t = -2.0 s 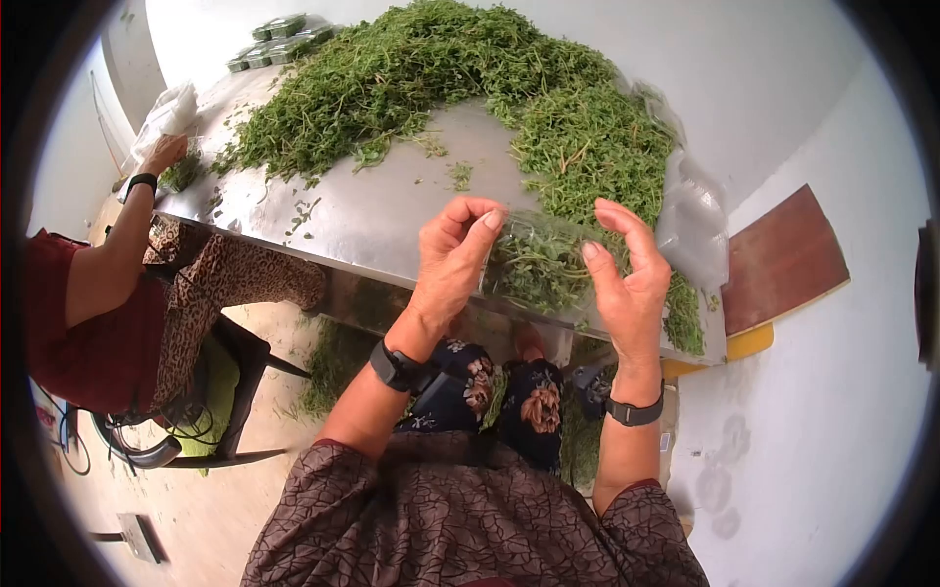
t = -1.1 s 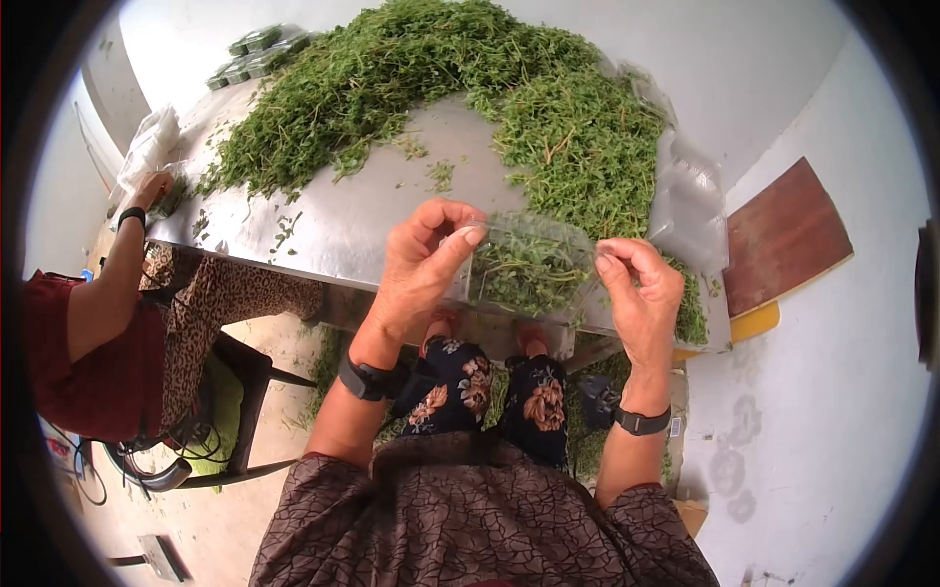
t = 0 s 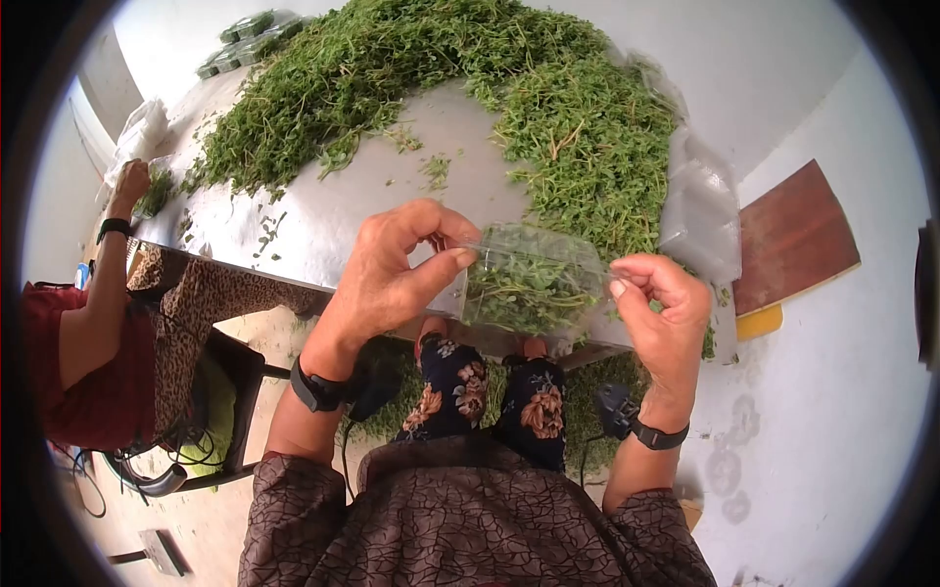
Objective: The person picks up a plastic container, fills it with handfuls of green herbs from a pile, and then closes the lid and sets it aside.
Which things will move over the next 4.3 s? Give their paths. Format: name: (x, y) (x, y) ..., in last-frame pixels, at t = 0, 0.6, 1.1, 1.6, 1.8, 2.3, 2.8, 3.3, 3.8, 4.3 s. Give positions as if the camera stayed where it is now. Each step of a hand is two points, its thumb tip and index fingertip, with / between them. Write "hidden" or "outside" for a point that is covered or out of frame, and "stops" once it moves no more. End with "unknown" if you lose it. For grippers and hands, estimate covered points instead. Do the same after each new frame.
clear plastic clamshell container filled with herbs: (535, 280) (531, 281) (531, 279) (534, 276) (531, 271) (508, 242) (510, 234) (524, 228) (503, 218) (525, 230)
left hand: (462, 257)/(465, 241) (458, 259)/(462, 243) (456, 256)/(459, 243) (463, 241)/(465, 235) (469, 224)/(470, 217) (424, 223)/(427, 199) (473, 233)/(447, 171) (512, 256)/(464, 164) (471, 235)/(423, 166) (479, 246)/(433, 170)
right hand: (615, 284)/(616, 263) (622, 286)/(620, 267) (622, 286)/(622, 271) (621, 271)/(620, 264) (618, 253)/(615, 251) (590, 244)/(578, 250) (576, 247)/(553, 241) (580, 250)/(557, 244) (587, 249)/(564, 238) (604, 259)/(580, 200)

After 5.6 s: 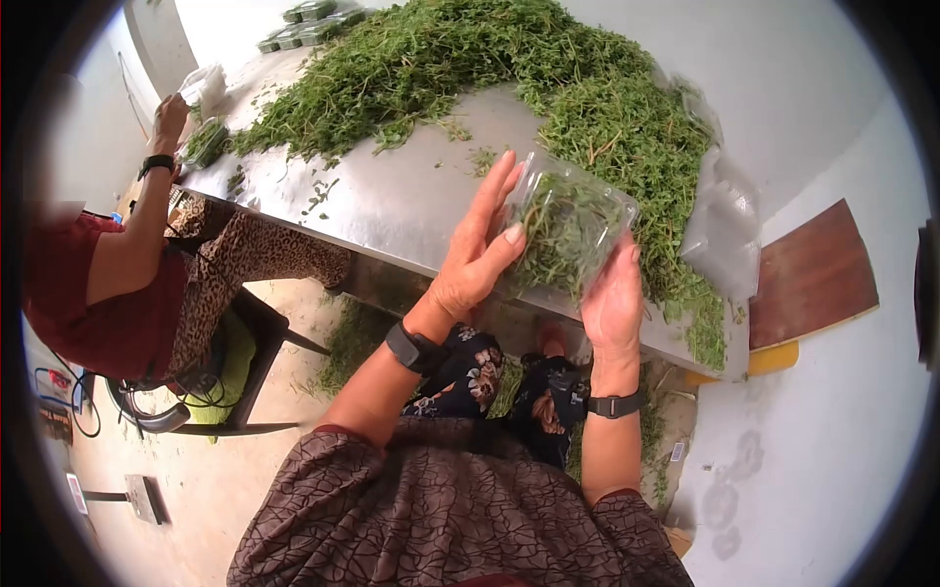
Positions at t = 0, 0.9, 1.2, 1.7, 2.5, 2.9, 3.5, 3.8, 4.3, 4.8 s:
clear plastic clamshell container filled with herbs: (567, 227) (569, 238) (566, 244) (542, 239) (562, 235) (494, 258) (479, 284) (484, 281) (493, 289) (529, 248)
left hand: (520, 228)/(506, 152) (452, 228)/(484, 141) (436, 238)/(502, 147) (490, 247)/(481, 177) (476, 295)/(470, 211) (417, 251)/(429, 197) (401, 238)/(450, 205) (389, 224)/(452, 201) (402, 226)/(468, 213) (385, 219)/(443, 199)
right hand: (638, 247)/(608, 196) (604, 268)/(637, 215) (611, 273)/(628, 216) (627, 264)/(595, 212) (586, 278)/(618, 222) (625, 299)/(632, 219) (509, 341)/(540, 227) (511, 324)/(562, 218) (529, 310)/(568, 218) (566, 248)/(594, 213)

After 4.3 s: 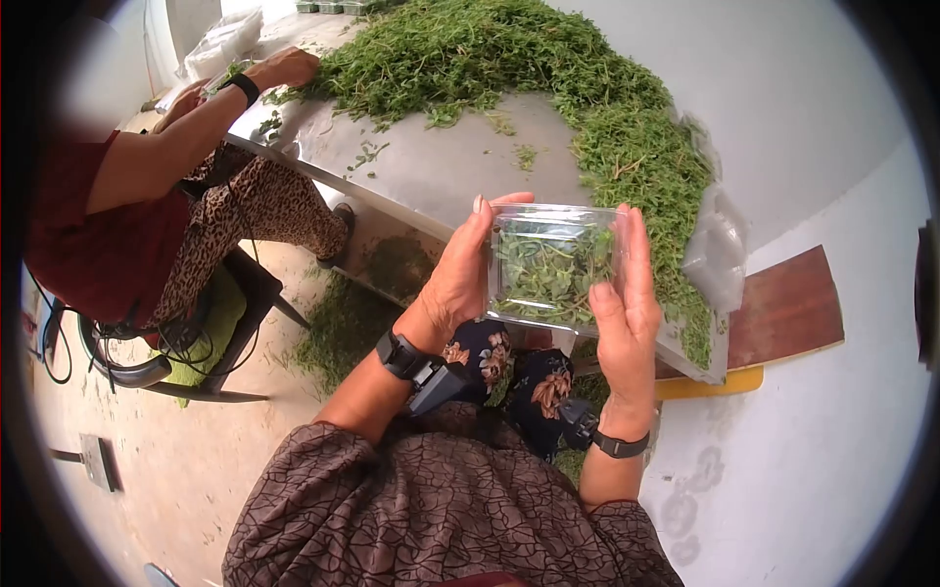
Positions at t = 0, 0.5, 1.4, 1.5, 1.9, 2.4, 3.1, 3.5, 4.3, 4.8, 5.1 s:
clear plastic clamshell container filled with herbs: (554, 264) (573, 237) (430, 135) (433, 135) (453, 132) (451, 119) (427, 115) stops
left hand: (479, 194)/(528, 197) (465, 185)/(506, 181) (408, 130)/(388, 128) (401, 133)/(362, 119) (444, 164)/(431, 114) (445, 144)/(435, 112) (425, 138)/(422, 103) stops
right hand: (600, 280)/(635, 214) (614, 241)/(629, 218) (609, 247)/(584, 247) (606, 251)/(584, 249) (592, 257)/(576, 254) (587, 263)/(578, 256) (702, 270)/(711, 262) stops

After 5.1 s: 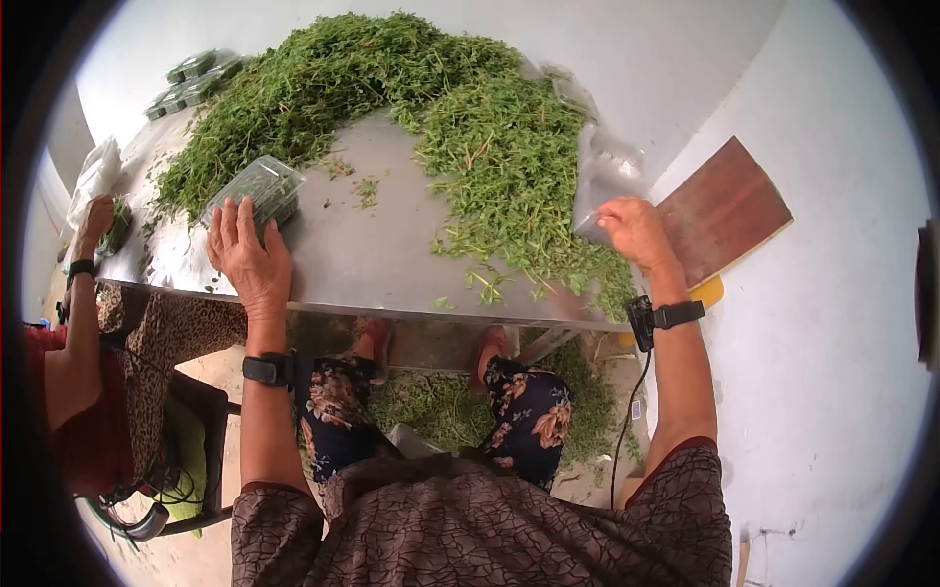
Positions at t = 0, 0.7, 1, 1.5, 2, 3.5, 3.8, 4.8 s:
right hand: (602, 219)/(600, 216) (595, 219)/(602, 220) (596, 216)/(596, 214) (606, 206)/(601, 204) (609, 196)/(609, 197) (604, 216)/(605, 210) (607, 212)/(605, 208) (613, 205)/(614, 201)

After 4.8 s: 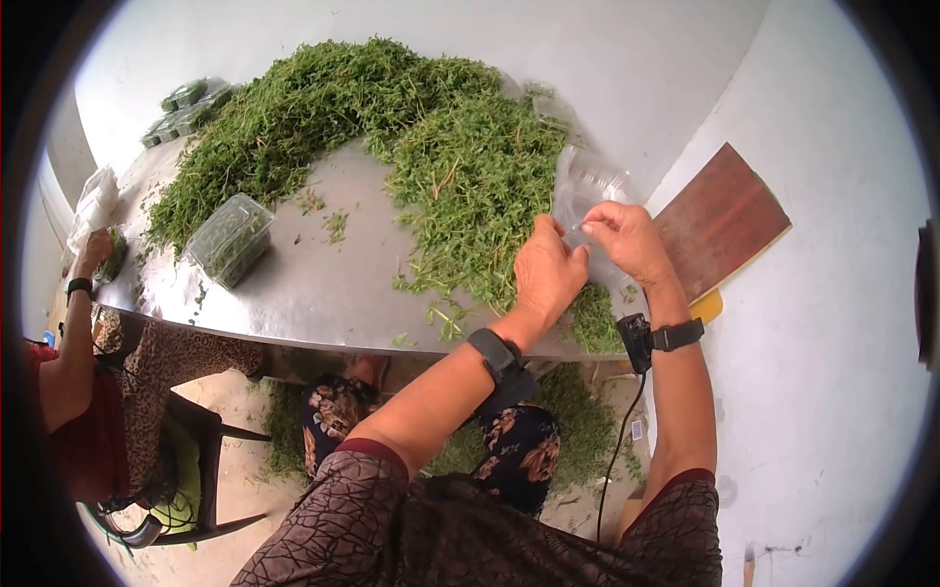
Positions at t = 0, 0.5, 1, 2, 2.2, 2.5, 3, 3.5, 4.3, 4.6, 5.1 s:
clear plastic clamshell container filled with herbs: (229, 239) (229, 239) (229, 239) (229, 239) (229, 239) (229, 239) (219, 243) (206, 243) stops
empty clear plastic clamshell container: (592, 210) (597, 212) (594, 210) (655, 105) (599, 155) (572, 220) (442, 272) (376, 270) (309, 253) stops
left hand: (578, 249)/(562, 243) (573, 256)/(563, 226) (580, 275)/(583, 246) (577, 274)/(576, 257) (574, 276)/(584, 244) (476, 320)/(486, 284) (291, 267)/(273, 241) (442, 384)/(378, 305) (269, 296)/(249, 273) (262, 291)/(226, 275) (311, 290)/(294, 259)
right hand: (584, 229)/(587, 224) (590, 236)/(591, 234) (578, 237)/(594, 235) (689, 163)/(689, 163) (647, 223)/(646, 219) (597, 308)/(595, 302) (496, 354)/(504, 346) (389, 336)/(396, 321) (391, 322)/(391, 282) (386, 314)/(389, 277) (392, 314)/(398, 291)

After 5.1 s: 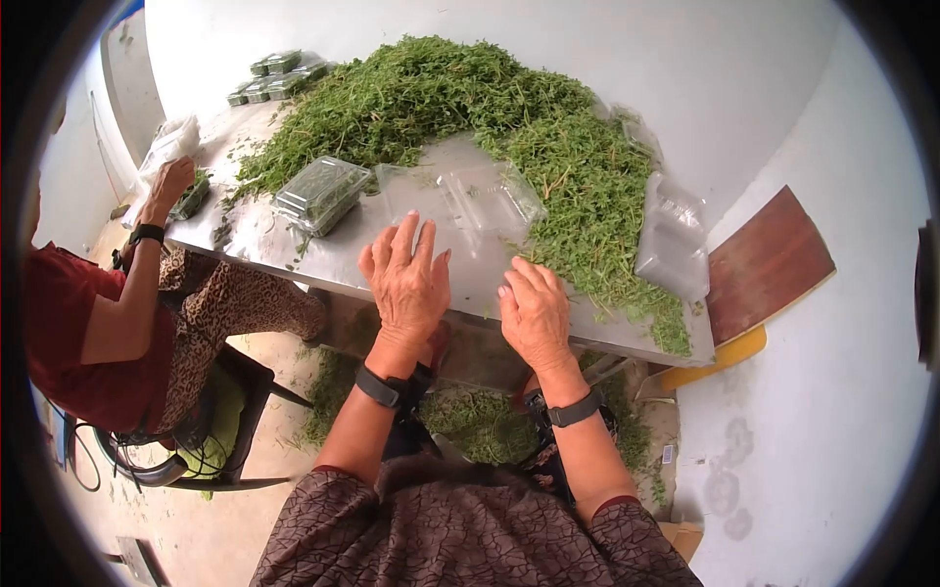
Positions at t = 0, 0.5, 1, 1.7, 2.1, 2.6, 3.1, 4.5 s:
empty clear plastic clamshell container: (458, 201) (457, 206) (432, 217) (430, 210) stops
handful of green herbs: hidden hidden hidden hidden (593, 190) (593, 190) (594, 180) (557, 167)
left hand: (437, 256)/(431, 223) (489, 246)/(492, 215) (453, 252)/(463, 225) (458, 255)/(467, 235) (459, 253)/(467, 235) (459, 256)/(468, 236) (460, 257)/(468, 238) (475, 264)/(477, 234)
right hand: (505, 291)/(514, 271) (509, 291)/(509, 275) (507, 291)/(509, 274) (588, 248)/(612, 213) (593, 208)/(597, 201) (572, 198)/(597, 173) (602, 186)/(605, 169) (564, 149)/(572, 151)

